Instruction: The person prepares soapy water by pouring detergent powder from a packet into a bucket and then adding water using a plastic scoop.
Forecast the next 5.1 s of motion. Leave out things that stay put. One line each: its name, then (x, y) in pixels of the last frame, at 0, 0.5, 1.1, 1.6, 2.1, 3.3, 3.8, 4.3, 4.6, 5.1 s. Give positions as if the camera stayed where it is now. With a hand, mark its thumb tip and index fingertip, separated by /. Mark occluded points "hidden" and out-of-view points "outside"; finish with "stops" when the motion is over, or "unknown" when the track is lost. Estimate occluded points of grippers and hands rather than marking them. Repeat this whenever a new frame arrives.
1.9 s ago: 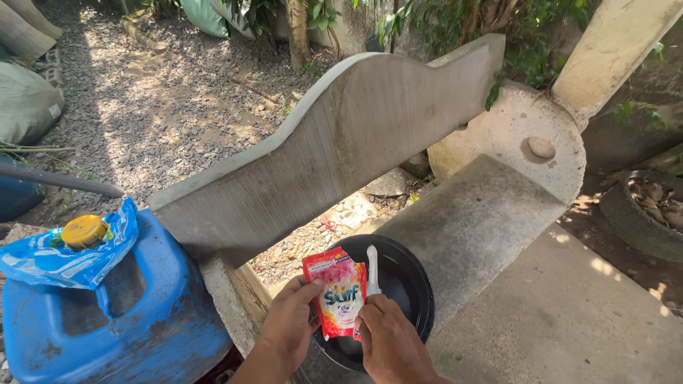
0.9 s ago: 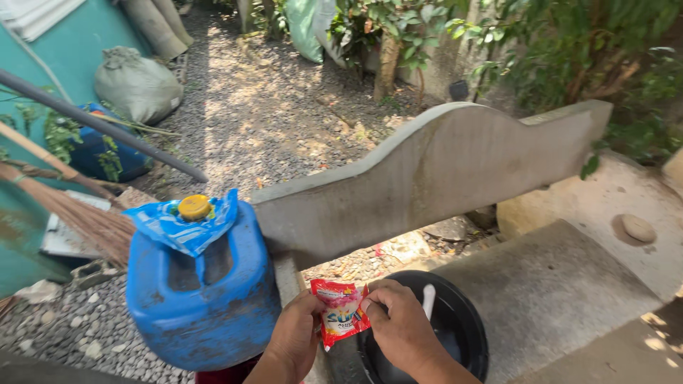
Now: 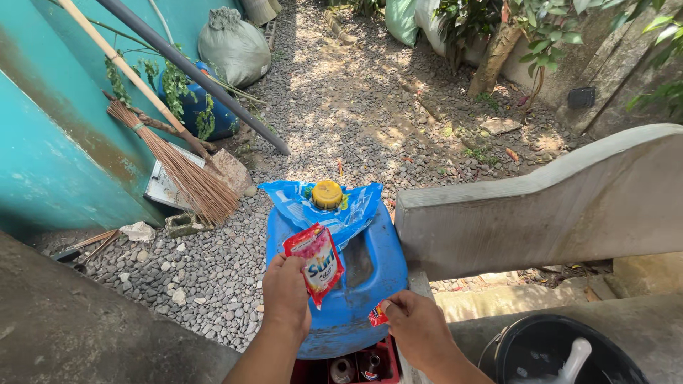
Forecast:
red Surf detergent packet: (318, 262) (308, 254) (311, 260) (314, 254) (298, 252) stops
small red packet corner scrap: (379, 315) (376, 290) (357, 242) (358, 262) (368, 258) stops
white plastic water scoop: (563, 375) (563, 375) (563, 375) (563, 375) (563, 375) (563, 375) outside outside outside outside
left hand: (303, 257)/(305, 246) (299, 254)/(298, 249) (306, 271)/(289, 281) (305, 258)/(284, 276) (346, 264)/(325, 273) (515, 357)/(493, 352) (523, 357)/(498, 355) outside/(502, 383) outside outside
right hand: (385, 304)/(383, 311) (384, 289)/(382, 299) (366, 250)/(370, 251) (368, 268)/(369, 256) (398, 279)/(402, 272) (558, 354)/(556, 342) (531, 336)/(527, 331) outside outside outside

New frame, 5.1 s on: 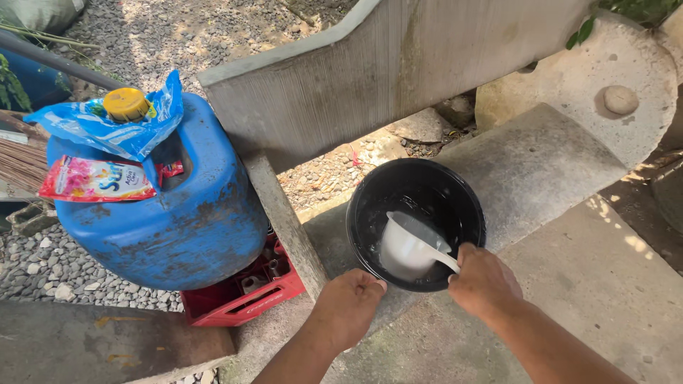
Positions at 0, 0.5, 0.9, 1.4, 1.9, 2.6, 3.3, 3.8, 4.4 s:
white plastic water scoop: (411, 246) (434, 218) (442, 199) (425, 219) (444, 253) (492, 249) (435, 228) (472, 225) (572, 181)
left hand: (382, 285)/(376, 295) (390, 277)/(384, 285) (387, 277)/(385, 288) (368, 286)/(369, 302) (376, 277)/(377, 291) (378, 272)/(379, 284) (363, 281)/(363, 296) (370, 278)/(371, 289) (382, 256)/(383, 270)
right hand: (454, 278)/(464, 268) (441, 260)/(448, 272) (446, 254)/(452, 253) (432, 254)/(435, 263) (465, 263)/(470, 280) (487, 246)/(499, 243) (432, 275)/(440, 281) (456, 257)/(454, 271) (494, 241)/(504, 244)

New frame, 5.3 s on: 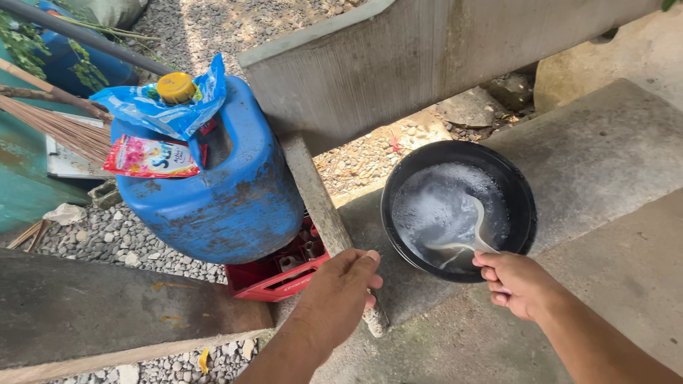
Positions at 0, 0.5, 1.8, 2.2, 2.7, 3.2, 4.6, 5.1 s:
white plastic water scoop: (457, 227) (490, 187) (467, 228) (458, 212) (521, 154) (528, 118) (461, 213) (539, 141)
left hand: (374, 257)/(378, 273) (413, 246)/(412, 262) (379, 252)/(382, 267) (395, 235)/(397, 251) (417, 222)/(414, 235) (434, 192)/(426, 207) (397, 183)/(400, 199) (423, 181)/(421, 201)
right hand: (477, 258)/(476, 269) (535, 246)/(536, 261) (467, 263)/(469, 273) (511, 255)/(499, 270) (585, 232)/(586, 240) (580, 221)/(588, 229) (512, 256)/(504, 272) (584, 215)/(585, 234)

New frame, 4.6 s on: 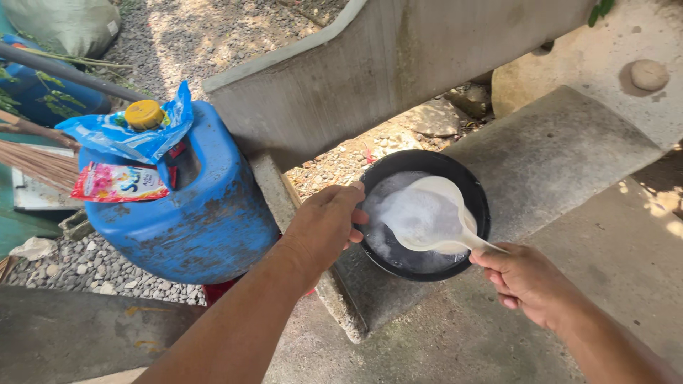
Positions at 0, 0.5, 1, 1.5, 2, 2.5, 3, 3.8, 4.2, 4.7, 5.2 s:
white plastic water scoop: (429, 214) (486, 142) (445, 170) (444, 209) (429, 236) (446, 198) (500, 116) (455, 193) (437, 220) (427, 222) (467, 210)
left hand: (360, 188)/(367, 204) (382, 185)/(386, 204) (372, 193)/(379, 211) (362, 201)/(368, 213) (357, 210)/(362, 227) (376, 203)/(379, 220) (397, 197)/(396, 212) (369, 214)/(371, 231) (341, 225)/(346, 239) (327, 236)/(339, 248) (364, 236)/(375, 252)
right hand: (478, 251)/(473, 267) (530, 206)/(535, 224) (482, 242)/(486, 241) (474, 267)/(479, 266) (445, 264)/(446, 274) (497, 246)/(487, 260) (554, 209)/(555, 217) (485, 260)/(489, 260) (459, 271)/(463, 268) (466, 261)/(456, 271) (521, 277)/(495, 283)

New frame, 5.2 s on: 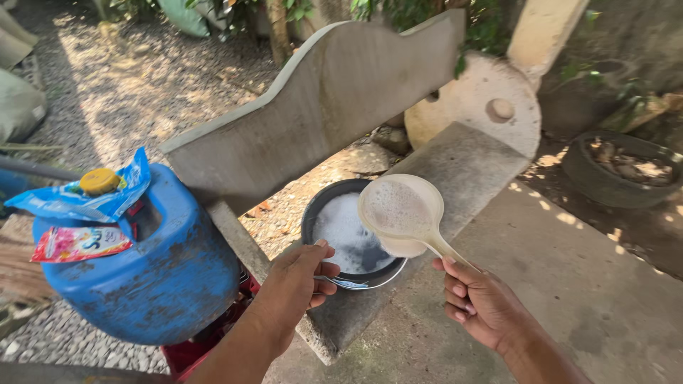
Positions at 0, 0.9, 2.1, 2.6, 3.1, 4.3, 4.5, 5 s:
white plastic water scoop: (401, 213) (541, 276) (495, 207) (459, 181) (463, 161) (463, 150) (458, 165) (431, 192)
left hand: (321, 241)/(332, 257) (411, 261)/(420, 275) (416, 223)/(421, 237) (378, 193)/(383, 207) (379, 185)/(382, 201) (346, 210)/(355, 220) (336, 226)/(346, 236) (303, 261)/(317, 268)
right hand: (449, 257)/(434, 269) (612, 357)/(577, 357) (554, 242)/(535, 255) (507, 199)/(493, 214) (504, 170)/(493, 186) (503, 150)/(494, 165) (494, 165)/(487, 180) (482, 192)/(473, 210)

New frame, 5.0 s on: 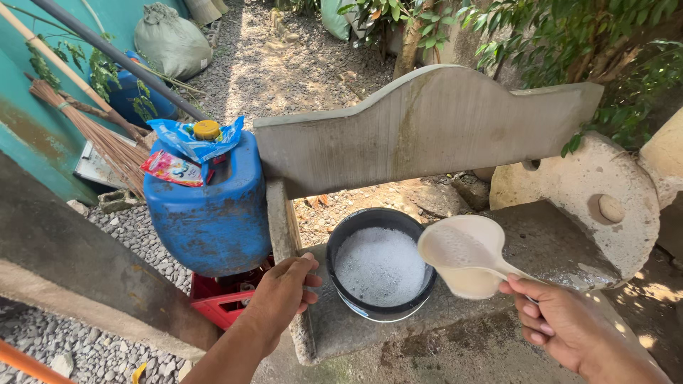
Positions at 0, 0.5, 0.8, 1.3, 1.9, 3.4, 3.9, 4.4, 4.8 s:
white plastic water scoop: (463, 254) (369, 252) (360, 249) (395, 255) (516, 244) (583, 218) (654, 201) (576, 217) (582, 210)
left hand: (306, 257)/(318, 270) (272, 273)/(287, 281) (253, 276)/(271, 285) (302, 271)/(315, 280) (402, 246)/(405, 257) (452, 220)/(450, 236) (486, 207)/(479, 222) (465, 204)/(461, 222) (459, 204)/(457, 220)
right hand: (517, 280)/(500, 293) (419, 269)/(415, 284) (405, 262)/(404, 277) (458, 265)/(451, 284) (564, 264)/(557, 278) (597, 229)/(604, 241) (661, 214)/(668, 229) (616, 221)/(608, 237) (630, 211)/(619, 228)

